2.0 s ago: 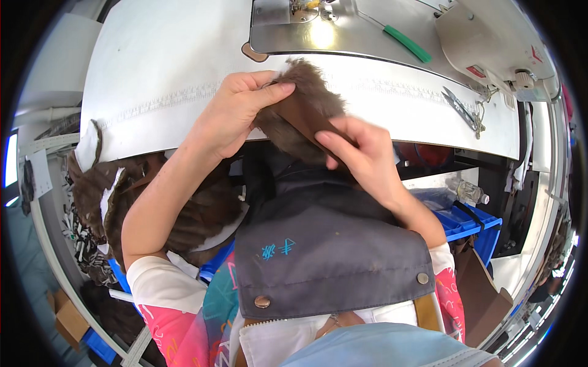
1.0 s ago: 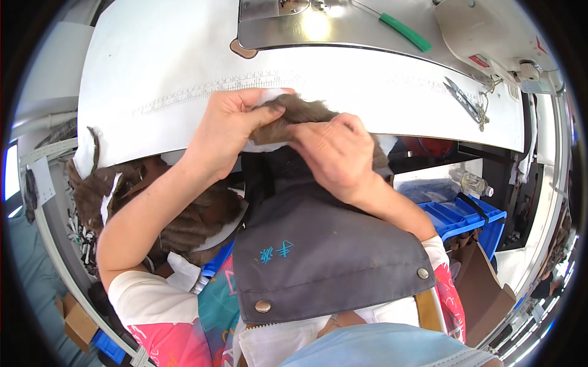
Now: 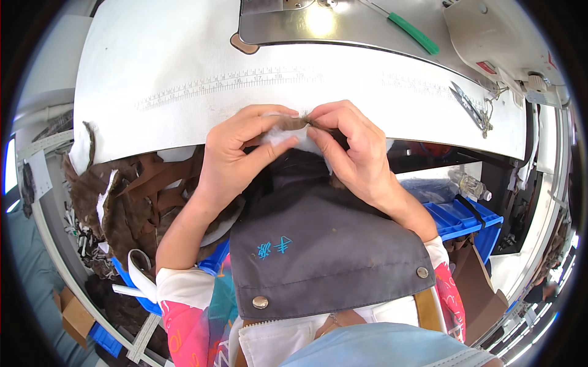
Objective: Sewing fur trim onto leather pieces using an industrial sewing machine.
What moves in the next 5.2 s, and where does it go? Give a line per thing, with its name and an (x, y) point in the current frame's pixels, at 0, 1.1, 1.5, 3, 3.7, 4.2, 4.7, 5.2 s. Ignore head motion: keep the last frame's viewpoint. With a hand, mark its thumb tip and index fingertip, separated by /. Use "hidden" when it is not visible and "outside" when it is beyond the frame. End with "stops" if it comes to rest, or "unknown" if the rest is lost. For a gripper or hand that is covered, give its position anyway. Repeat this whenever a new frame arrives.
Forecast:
brown fur strip with white backing and leather strap: (299, 133) (295, 138) (298, 140) (289, 89) (294, 79) (293, 83) (295, 73) (295, 107)
left hand: (287, 139)/(291, 122) (281, 135)/(280, 125) (283, 133)/(272, 131) (251, 36)/(271, 13) (261, 7)/outside (264, 2)/outside (267, 2)/outside (296, 157)/(299, 165)
right hand: (313, 132)/(320, 125) (306, 143)/(316, 138) (312, 145)/(324, 139) (298, 46)/(295, 39) (304, 26)/(303, 22) (305, 24)/(305, 20) (321, 17)/(321, 14) (289, 229)/(307, 221)

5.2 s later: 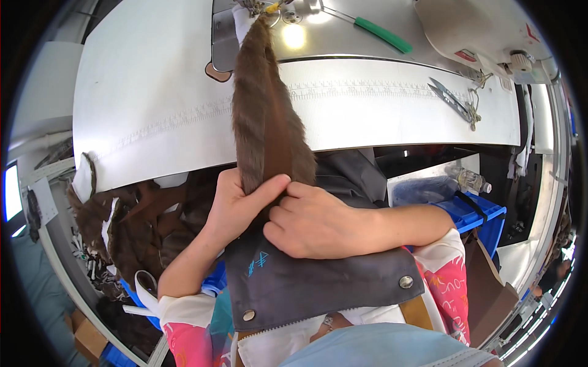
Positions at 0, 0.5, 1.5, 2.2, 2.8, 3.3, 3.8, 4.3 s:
brown fur strip with white backing and leather strap: (271, 128) (262, 158) (271, 140) (274, 134) (274, 133) (276, 132) (273, 128) (269, 121)
green-handled awl: (375, 30) (375, 30) (375, 30) (288, 66) (286, 96) (284, 68) (288, 104) (308, 94)
left hand: (276, 176)/(280, 182) (263, 189)/(268, 212) (271, 88)/(266, 57) (266, 97)/(265, 63) (263, 95)/(262, 63) (264, 95)/(264, 63) (261, 86)/(263, 57) (260, 63)/(260, 35)
right hand: (276, 244)/(292, 235) (252, 52)/(253, 65) (271, 188)/(270, 193) (292, 86)/(300, 61) (306, 114)/(294, 80) (294, 83)/(293, 55) (301, 121)/(291, 87) (308, 113)/(302, 79)

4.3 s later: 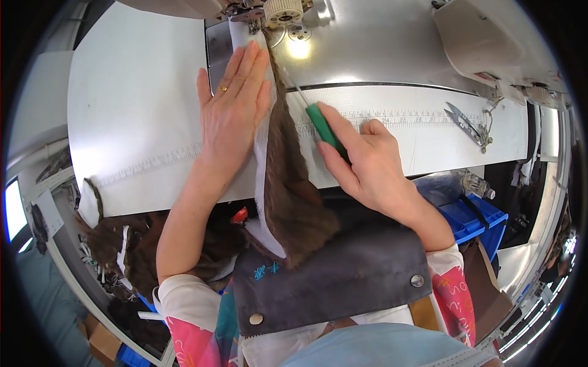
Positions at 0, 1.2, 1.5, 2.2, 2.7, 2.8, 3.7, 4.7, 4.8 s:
brown fur strip with white backing and leather strap: (278, 151) (270, 143) (276, 142) (278, 138) (274, 138) (273, 137) hidden (269, 141) (269, 141)
green-handled awl: (320, 123) (308, 137) (296, 187) (292, 157) (295, 136) (294, 125) (335, 131) (325, 163) (326, 164)
left hand: (264, 85)/(263, 52) (264, 85)/(267, 57) (269, 114)/(269, 81) (271, 128)/(270, 94) (266, 98)/(268, 70) (264, 87)/(268, 60) unknown
right hand: (320, 147)/(313, 109) (315, 157)/(307, 125) (316, 208)/(300, 174) (310, 174)/(296, 140) (311, 154)/(292, 119) (310, 142)/(292, 108) (352, 146)/(332, 118) (344, 173)/(319, 155) (343, 175)/(319, 157)

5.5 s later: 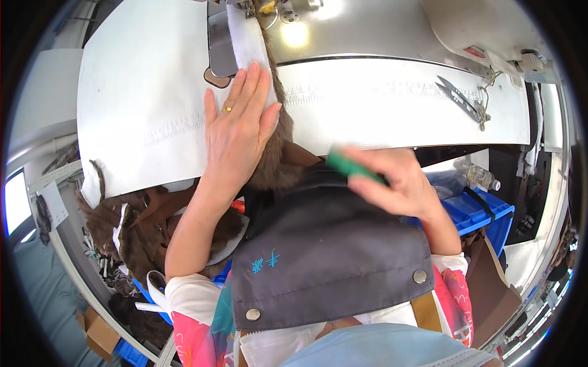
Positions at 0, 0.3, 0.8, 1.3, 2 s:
brown fur strip with white backing and leather strap: (272, 106) (272, 102) (271, 86) (266, 75) (265, 84)
green-handled awl: (345, 166) (294, 135) (352, 118) (306, 48) (333, 54)
left hand: (273, 105)/(264, 70) (270, 107)/(265, 74) (277, 121)/(272, 89) (277, 112)/(272, 85) (262, 64)/(258, 44)
right hand: (351, 181)/(339, 142) (308, 152)/(293, 113) (358, 141)/(342, 99) (321, 58)/(299, 35) (330, 67)/(323, 55)

